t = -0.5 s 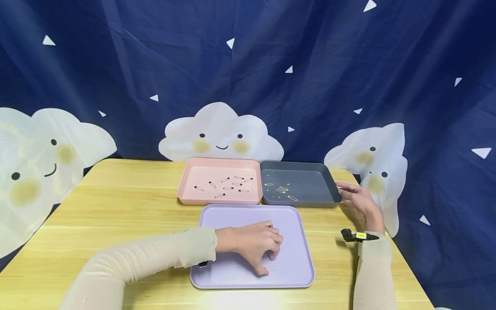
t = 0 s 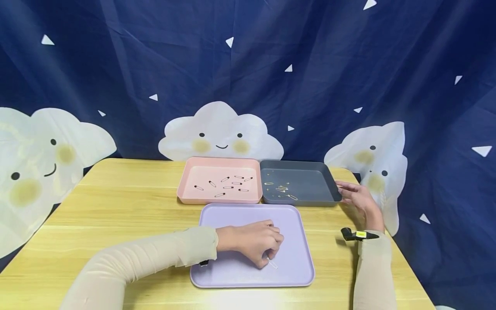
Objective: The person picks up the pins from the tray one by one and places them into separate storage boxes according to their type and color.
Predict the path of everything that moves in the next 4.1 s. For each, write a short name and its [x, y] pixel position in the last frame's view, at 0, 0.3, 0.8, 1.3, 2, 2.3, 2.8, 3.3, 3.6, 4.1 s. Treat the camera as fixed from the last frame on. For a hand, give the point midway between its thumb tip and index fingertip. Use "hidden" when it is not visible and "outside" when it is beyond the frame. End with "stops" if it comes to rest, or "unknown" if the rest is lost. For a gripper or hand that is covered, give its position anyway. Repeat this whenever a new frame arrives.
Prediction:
gold safety pin: [272, 263] [273, 264] [274, 264] [276, 261] [285, 213] [289, 194] [293, 174] [291, 165] [288, 164] [285, 167]
left hand: [266, 262] [266, 262] [265, 262] [266, 260] [275, 215] [280, 196] [284, 176] [282, 167] [280, 167] [278, 170]

